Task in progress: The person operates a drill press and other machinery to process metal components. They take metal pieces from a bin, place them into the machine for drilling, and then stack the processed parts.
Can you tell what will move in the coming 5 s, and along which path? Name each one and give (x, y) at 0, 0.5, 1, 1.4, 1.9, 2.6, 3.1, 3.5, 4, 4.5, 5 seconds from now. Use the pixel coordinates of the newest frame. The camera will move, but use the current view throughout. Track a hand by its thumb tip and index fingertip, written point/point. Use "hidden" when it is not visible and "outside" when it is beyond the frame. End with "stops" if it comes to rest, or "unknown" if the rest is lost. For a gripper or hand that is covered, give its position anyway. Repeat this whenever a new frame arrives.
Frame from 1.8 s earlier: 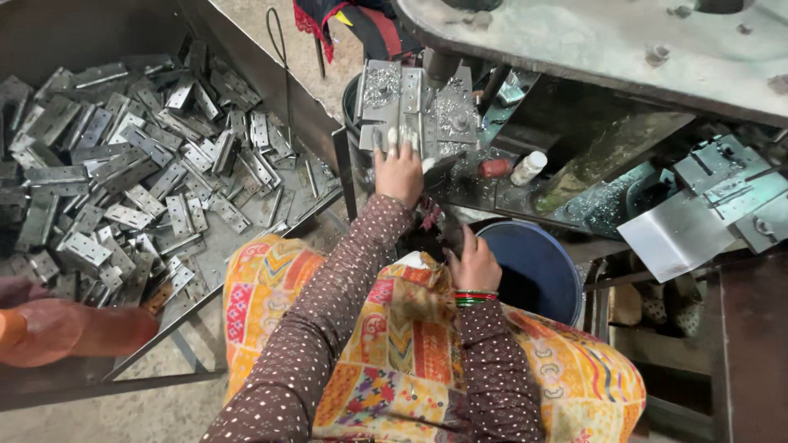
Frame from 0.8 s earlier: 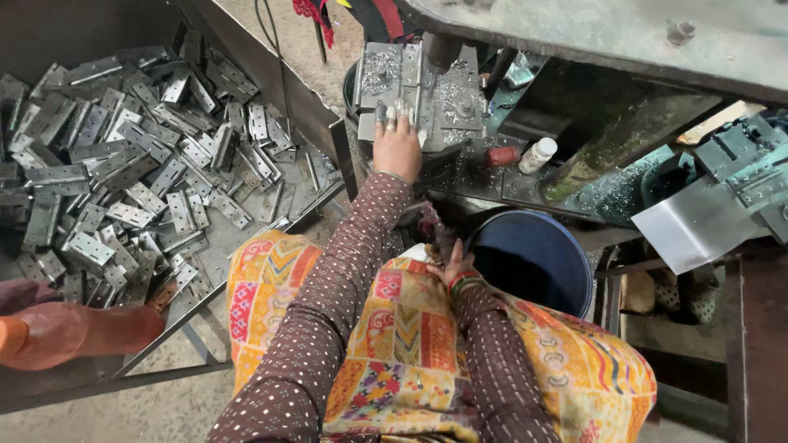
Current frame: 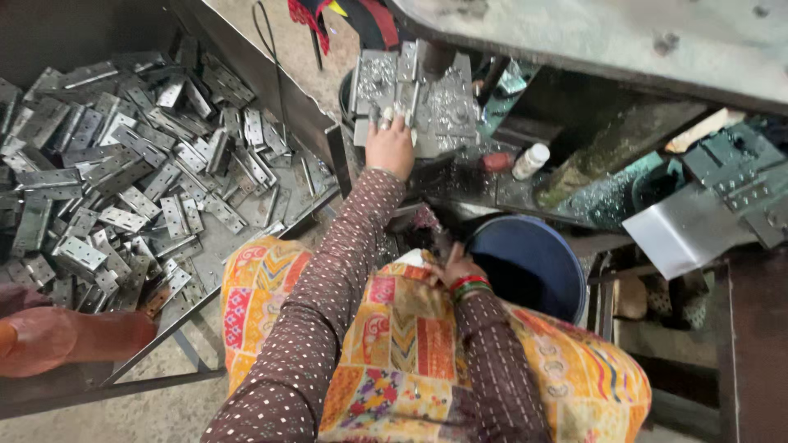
drill press feed lever: (442, 244) (446, 239) (449, 239) (446, 236) (453, 224) (456, 222) (453, 226) (445, 235) stops
steel hinge: (408, 86) (409, 80) (410, 83) (414, 65) (401, 118) (418, 117) (414, 108) (410, 102) (411, 90) (407, 82) (410, 67)
left hand: (407, 134)/(406, 130) (408, 119)/(409, 117) (410, 127)/(409, 126) (416, 101)/(416, 101) (416, 163)/(414, 156) (417, 135)/(413, 116) (417, 139)/(415, 127) (412, 133)/(411, 123) (410, 132)/(410, 127) (408, 125)/(407, 120) (411, 110)/(412, 109)
right hand: (428, 264)/(462, 234) (427, 264)/(463, 235) (433, 265)/(466, 235) (431, 259)/(464, 228) (443, 234)/(473, 225) (445, 231)/(473, 225) (438, 243)/(472, 231) (430, 258)/(462, 232) (429, 262)/(463, 234) (425, 261)/(462, 228) (429, 253)/(464, 225)

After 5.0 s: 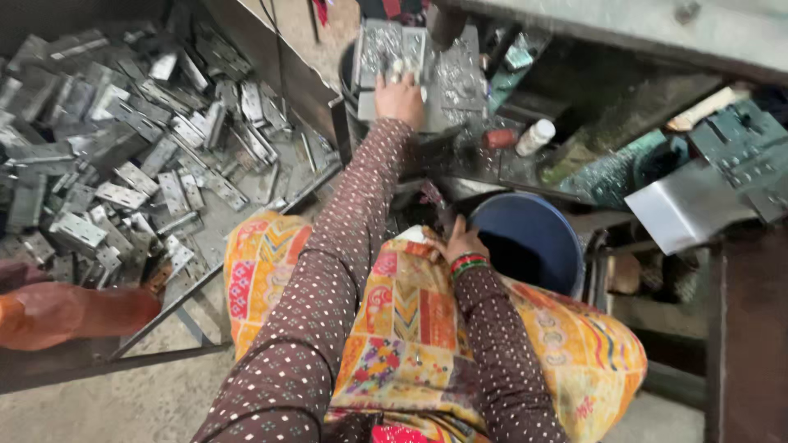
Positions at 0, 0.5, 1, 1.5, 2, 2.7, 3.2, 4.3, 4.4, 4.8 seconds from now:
drill press feed lever: (445, 219) (443, 226) (471, 206) (468, 214) (466, 216) (472, 221) (462, 214) (451, 227) stops
steel hinge: hidden hidden hidden hidden (185, 199) (208, 177) (394, 112) (417, 93) stops
left hand: (414, 98)/(414, 98) (415, 95)/(413, 92) (249, 150)/(245, 135) (210, 210)/(204, 204) (205, 211)/(188, 195) (206, 187)/(176, 178) (409, 141)/(410, 125) (421, 121)/(418, 113) (416, 118)/(413, 110) (417, 126)/(414, 118)
right hand: (427, 242)/(462, 216) (426, 251)/(461, 220) (464, 215)/(489, 212) (463, 217)/(484, 216) (463, 220)/(483, 218) (465, 219)/(488, 220) (456, 219)/(476, 217) (435, 248)/(467, 224) (435, 248)/(466, 223) (434, 249)/(459, 230)

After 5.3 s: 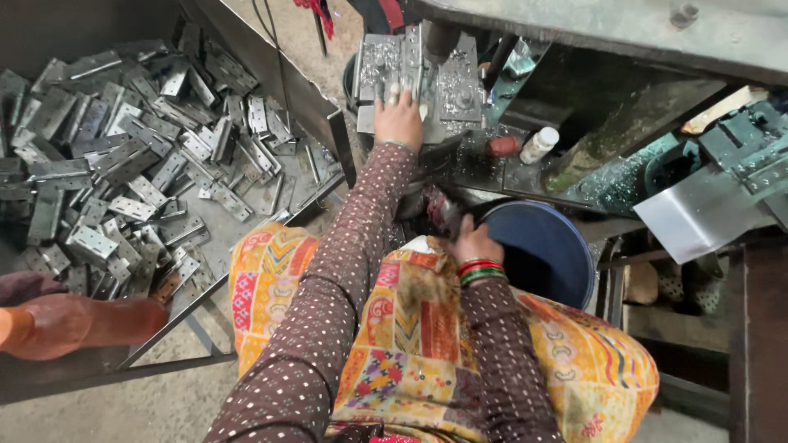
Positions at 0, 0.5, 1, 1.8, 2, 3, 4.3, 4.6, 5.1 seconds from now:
steel hinge: (410, 79) (408, 80) (410, 69) (418, 127) (428, 116) (406, 89) (407, 82) (411, 71) (403, 62)
left hand: (413, 114)/(412, 108) (409, 117)/(408, 114) (409, 109)/(410, 104) (417, 154)/(415, 133) (422, 136)/(420, 123) (414, 122)/(409, 111) (409, 122)/(408, 116) (413, 108)/(412, 106) (410, 108)/(410, 102)

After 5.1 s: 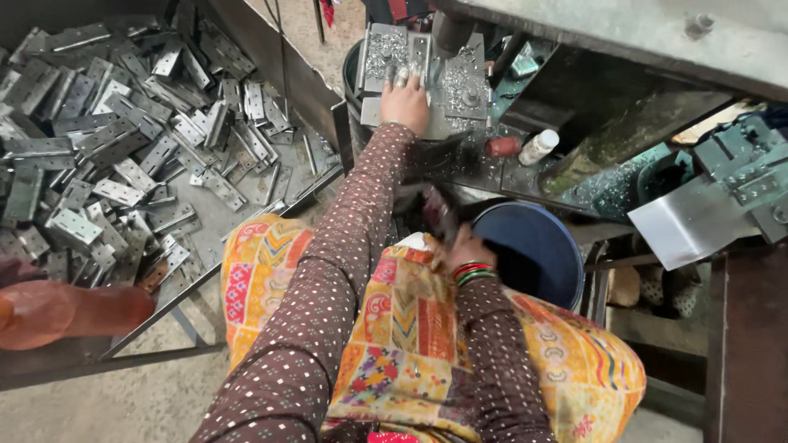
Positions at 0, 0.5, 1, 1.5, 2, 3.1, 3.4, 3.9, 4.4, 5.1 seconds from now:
drill press feed lever: (448, 224) (472, 219) (464, 219) (467, 218) (463, 214) (458, 222) (458, 223) (443, 233) stops
steel hinge: hidden hidden (89, 235) (147, 186) (202, 168) (395, 103) (418, 116) (417, 92) (419, 79) (422, 64)
left hand: (421, 103)/(421, 98) (345, 130)/(341, 116) (110, 235)/(65, 254) (187, 189)/(152, 191) (201, 186)/(190, 168) (409, 137)/(394, 124) (418, 149)/(420, 136) (419, 126)/(417, 121) (425, 109)/(422, 106) (419, 111)/(419, 109)
right hand: (437, 247)/(470, 224) (473, 226)/(494, 231) (461, 223)/(481, 226) (467, 221)/(485, 229) (463, 221)/(484, 223) (456, 223)/(474, 223) (453, 225)/(472, 225) (429, 255)/(464, 232) (428, 249)/(462, 237) (427, 256)/(462, 228)

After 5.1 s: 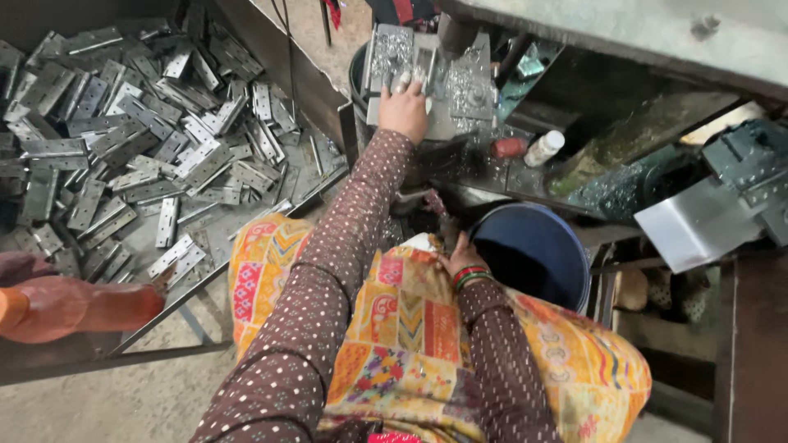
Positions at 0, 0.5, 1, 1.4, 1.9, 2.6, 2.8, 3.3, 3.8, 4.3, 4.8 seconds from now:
drill press feed lever: (448, 231) (449, 228) (456, 221) (455, 218) (455, 221) (451, 223) (447, 230) (445, 228) (447, 230) (449, 230) (463, 216)
steel hinge: (424, 64) (425, 50) (422, 124) (423, 96) (423, 108) (419, 97) (421, 96) (423, 82) (425, 74) (422, 62) (424, 61)
left hand: (421, 111)/(421, 108) (421, 99)/(423, 100) (425, 154)/(426, 131) (429, 117)/(432, 98) (422, 137)/(421, 121) (421, 132)/(420, 126) (421, 122)/(419, 117) (424, 117)/(423, 110) (425, 112)/(424, 106) (424, 108)/(422, 103) (339, 137)/(337, 117)
right hand: (431, 255)/(465, 227) (432, 258)/(466, 229) (465, 228)/(474, 222) (444, 227)/(471, 227) (445, 230)/(472, 227) (443, 244)/(468, 227) (429, 258)/(465, 230) (428, 256)/(466, 226) (435, 250)/(468, 233) (434, 256)/(467, 228) (460, 226)/(484, 223)

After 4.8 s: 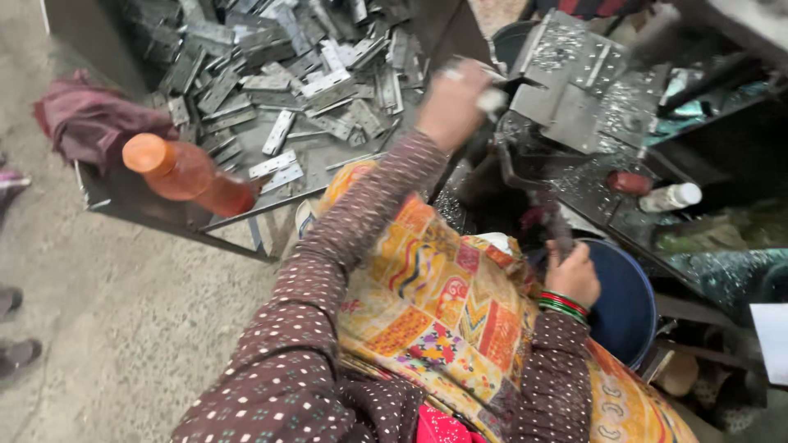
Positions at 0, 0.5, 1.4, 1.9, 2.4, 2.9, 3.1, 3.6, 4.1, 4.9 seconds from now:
drill press feed lever: (558, 234) (559, 235) (552, 239) (553, 238) (529, 234) (527, 238) (528, 241) (525, 245) (524, 244) (547, 236)
steel hinge: (327, 90) (327, 83) (565, 86) (575, 117) (588, 89) (592, 79) (584, 86) (586, 80) (599, 59) (590, 88)
left hand: (476, 108)/(483, 86) (325, 99)/(312, 72) (541, 110)/(551, 99) (556, 148)/(557, 135) (565, 124)/(564, 111) (567, 114)/(567, 108) (559, 120)/(559, 114) (559, 116)/(560, 112) (575, 99)/(574, 97) (576, 120)/(585, 112)
right hand: (551, 242)/(576, 250) (553, 241)/(574, 250) (546, 239)/(566, 246) (545, 239)/(567, 247) (499, 256)/(546, 243) (496, 255)/(546, 242) (502, 262)/(550, 249) (500, 258)/(548, 246) (500, 255)/(546, 243) (532, 240)/(560, 248)

